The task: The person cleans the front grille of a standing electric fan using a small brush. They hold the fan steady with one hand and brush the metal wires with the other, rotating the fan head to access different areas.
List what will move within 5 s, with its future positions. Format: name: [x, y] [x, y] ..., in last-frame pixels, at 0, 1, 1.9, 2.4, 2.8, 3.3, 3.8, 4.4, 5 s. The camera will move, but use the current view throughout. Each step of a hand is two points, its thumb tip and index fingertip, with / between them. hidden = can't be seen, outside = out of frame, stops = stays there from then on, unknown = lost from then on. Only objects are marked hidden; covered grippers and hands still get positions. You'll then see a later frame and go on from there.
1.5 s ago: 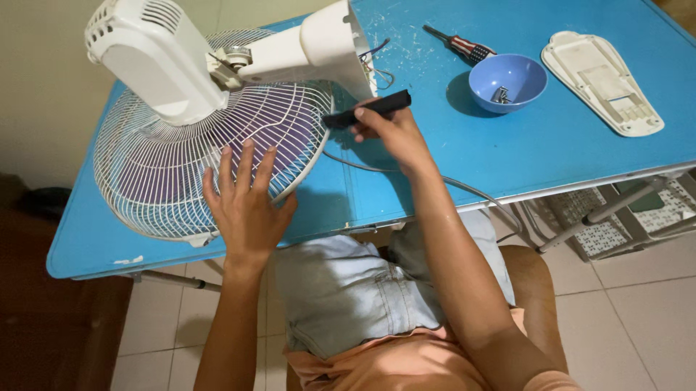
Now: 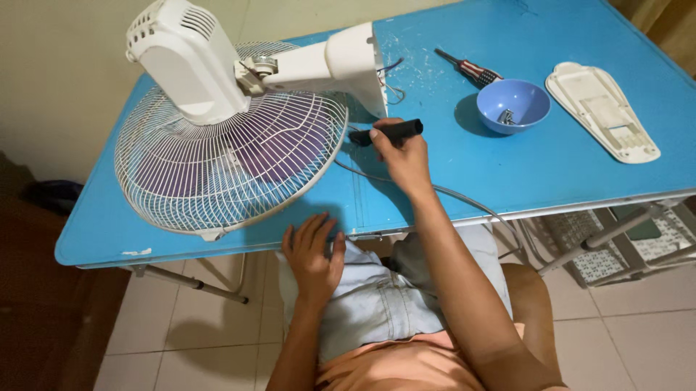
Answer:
white electric fan with purple blades: [231, 133] [219, 132] [219, 121] [225, 124] [225, 125] [229, 120] [200, 126] [124, 168] [250, 99]
small black brush: [386, 133] [403, 175] [406, 181] stops
left hand: [339, 236]/[332, 223] [101, 190]/[119, 168] [98, 202]/[133, 172] [139, 176]/[127, 163] [193, 149]/[163, 125] [211, 143]/[184, 115] [191, 155]/[167, 131] [105, 159]/[92, 137] [162, 144]/[108, 94]
right hand: [373, 134]/[375, 128] [390, 211]/[394, 165] [297, 207]/[302, 134] [292, 218]/[288, 145] [300, 219]/[301, 142] [307, 216]/[297, 150] [302, 228]/[281, 172] [276, 275]/[257, 214] [312, 237]/[343, 168]

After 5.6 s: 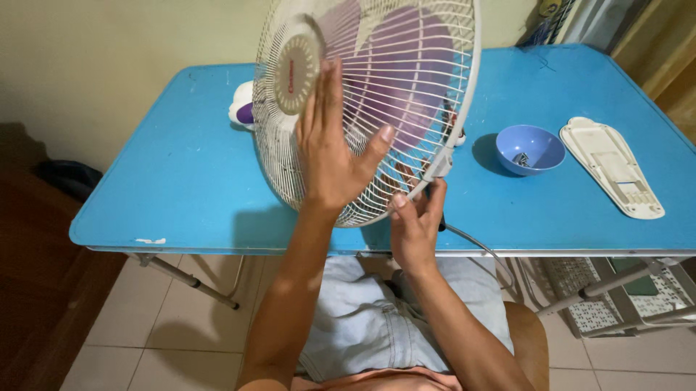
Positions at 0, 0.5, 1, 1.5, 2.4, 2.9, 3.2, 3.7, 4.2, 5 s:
white electric fan with purple blades: [353, 92] [348, 94] [371, 93] [373, 91] [376, 92] [377, 89] [376, 91] [376, 87] [372, 86] [351, 86]
small black brush: [437, 212] [437, 212] [437, 212] [437, 212] [513, 189] [500, 199] [495, 200] [498, 196] [508, 193] hidden
left hand: [389, 127]/[333, 66] [240, 130]/[255, 132] [290, 148]/[286, 149] [302, 161]/[283, 166] [324, 168]/[291, 164] [330, 165]/[286, 161] [328, 165]/[287, 164] [328, 163]/[289, 160] [314, 161]/[287, 142] [286, 138]/[272, 123]
right hand: [398, 195]/[420, 169] [424, 181]/[432, 154] [479, 154]/[490, 135] [429, 218]/[452, 191] [520, 213]/[528, 197] [513, 227]/[521, 214] [505, 225]/[513, 213] [511, 222]/[520, 205] [509, 221]/[519, 202] [481, 46]/[485, 26]

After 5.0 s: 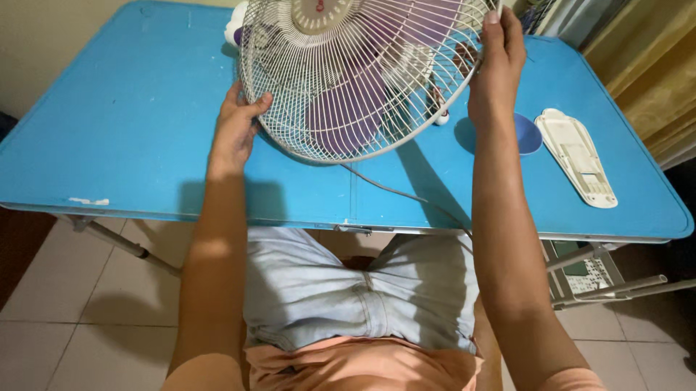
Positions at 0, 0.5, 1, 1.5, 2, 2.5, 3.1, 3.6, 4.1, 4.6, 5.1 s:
white electric fan with purple blades: [350, 46] [377, 60] [395, 70] [376, 71] [378, 69] [374, 65] [366, 61] [366, 76] [368, 63] [361, 48] [336, 62]
small black brush: hidden hidden [500, 153] [451, 172] [480, 187] [412, 238] [402, 221] [398, 216] [402, 221] [396, 226] [387, 228]
left hand: [268, 96]/[250, 77] [296, 136]/[267, 141] [286, 124]/[264, 120] [334, 172]/[282, 158] [355, 181]/[301, 169] [340, 178]/[289, 162] [340, 180]/[322, 154] [340, 181]/[321, 155] [340, 181]/[317, 153] [343, 181]/[313, 151] [353, 183]/[306, 144]
right hand: [495, 21]/[497, 2] [505, 101]/[517, 77] [474, 176]/[502, 153] [410, 191]/[446, 173] [449, 207]/[477, 193] [411, 273]/[417, 249] [399, 241]/[402, 215] [403, 236]/[404, 211] [404, 231]/[411, 209] [395, 239]/[402, 217] [395, 241]/[399, 213]

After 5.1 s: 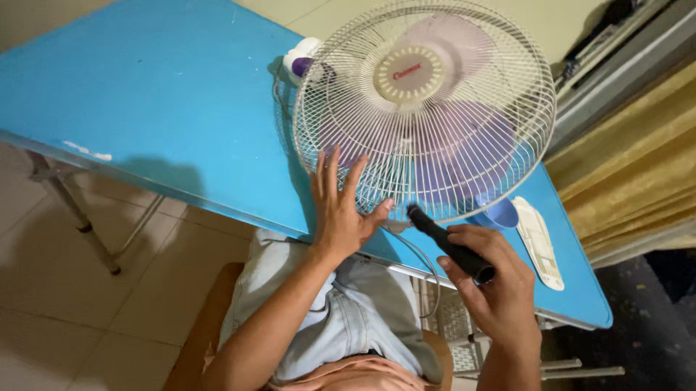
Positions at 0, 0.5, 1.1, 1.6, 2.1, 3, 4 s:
white electric fan with purple blades: [416, 98] [422, 96] [421, 97] [420, 98] [421, 96] [423, 100] [433, 103]
small black brush: [450, 244] [449, 235] [446, 252] [443, 253] [442, 259] [453, 237] [451, 252]
right hand: [442, 258]/[458, 235] [444, 253]/[456, 233] [442, 270]/[445, 251] [441, 278]/[440, 260] [439, 282]/[437, 257] [447, 251]/[455, 230] [445, 266]/[451, 243]

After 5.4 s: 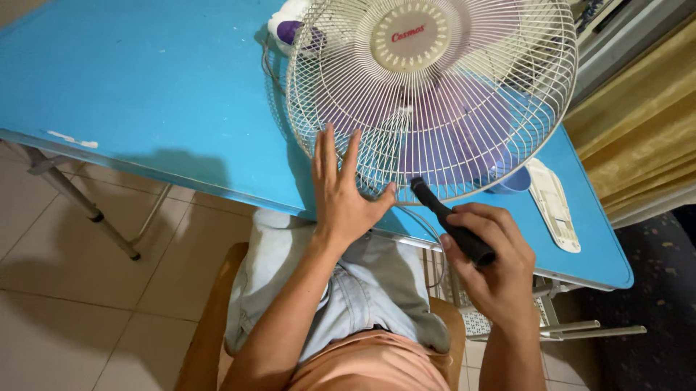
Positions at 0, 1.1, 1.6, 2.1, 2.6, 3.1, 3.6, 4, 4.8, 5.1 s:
small black brush: [451, 220] [460, 227] [454, 226] [451, 237] [441, 235] [438, 235] [445, 226] [445, 223] [450, 227] [442, 234]
left hand: [390, 185]/[355, 129] [388, 185]/[356, 129] [382, 185]/[355, 129] [375, 182]/[350, 126] [367, 184]/[350, 128] [361, 180]/[354, 131] [391, 194]/[365, 136] [387, 191]/[366, 137] stops
right hand: [447, 237]/[456, 215] [455, 244]/[463, 223] [449, 245]/[456, 224] [442, 252]/[447, 230] [433, 253]/[440, 228] [433, 255]/[438, 231] [439, 247]/[448, 224] [440, 245]/[447, 222] [444, 245]/[452, 223] [437, 251]/[442, 229]

